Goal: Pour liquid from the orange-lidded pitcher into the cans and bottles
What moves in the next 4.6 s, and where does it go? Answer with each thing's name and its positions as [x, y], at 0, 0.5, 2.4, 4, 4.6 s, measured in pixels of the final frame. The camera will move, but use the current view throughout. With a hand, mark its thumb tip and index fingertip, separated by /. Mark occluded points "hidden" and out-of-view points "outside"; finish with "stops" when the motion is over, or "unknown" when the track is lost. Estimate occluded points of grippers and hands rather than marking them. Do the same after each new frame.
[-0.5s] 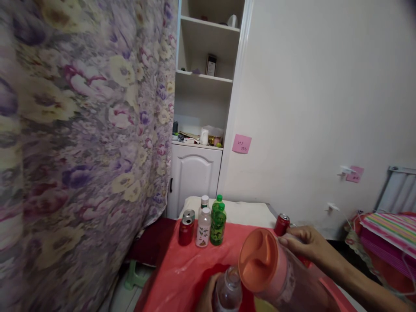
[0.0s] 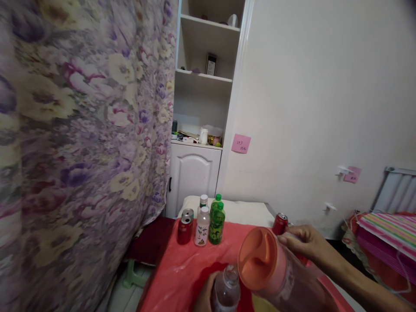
clear plastic bottle: hidden hidden [223, 285] [226, 298] [225, 300]
orange-lidded pitcher: [285, 276] [268, 278] [286, 275] [292, 280] [292, 280]
white bottle cap: hidden hidden outside outside [237, 279]
right hand: [279, 235]/[298, 250] [277, 240]/[295, 258] [315, 274]/[309, 286] outside/[248, 304] [242, 299]/[229, 265]

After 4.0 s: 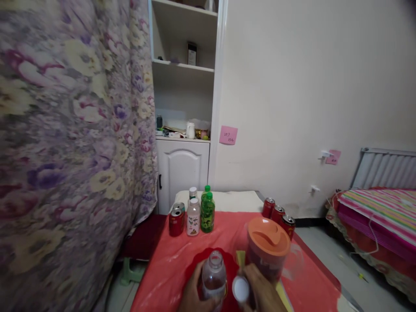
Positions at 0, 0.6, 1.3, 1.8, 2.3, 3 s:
white bottle cap: [240, 289] [222, 260] [219, 258] stops
right hand: [242, 305]/[234, 280] [227, 276]/[215, 249] [220, 268]/[211, 271] [220, 266]/[216, 268] [213, 279]/[209, 251] [219, 271]/[218, 261]

